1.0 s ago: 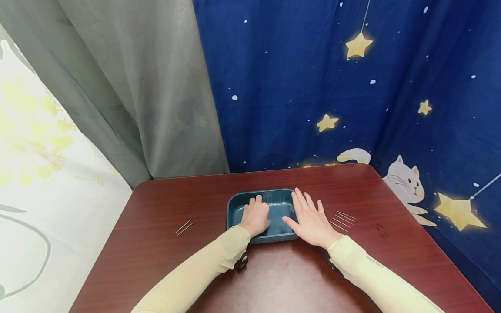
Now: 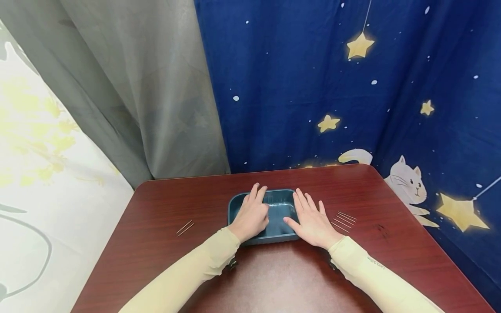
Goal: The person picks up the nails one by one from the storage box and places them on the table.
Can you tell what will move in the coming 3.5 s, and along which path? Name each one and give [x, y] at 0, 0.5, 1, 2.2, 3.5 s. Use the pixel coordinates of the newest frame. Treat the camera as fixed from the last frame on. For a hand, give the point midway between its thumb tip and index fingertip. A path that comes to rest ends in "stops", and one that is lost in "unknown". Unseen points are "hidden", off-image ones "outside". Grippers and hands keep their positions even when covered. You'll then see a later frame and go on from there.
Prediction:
thin silver nail: [268, 217] [261, 213] [242, 210] [203, 222] [193, 227]
left hand: [262, 217] [255, 215] [235, 212] [196, 230] [185, 233]

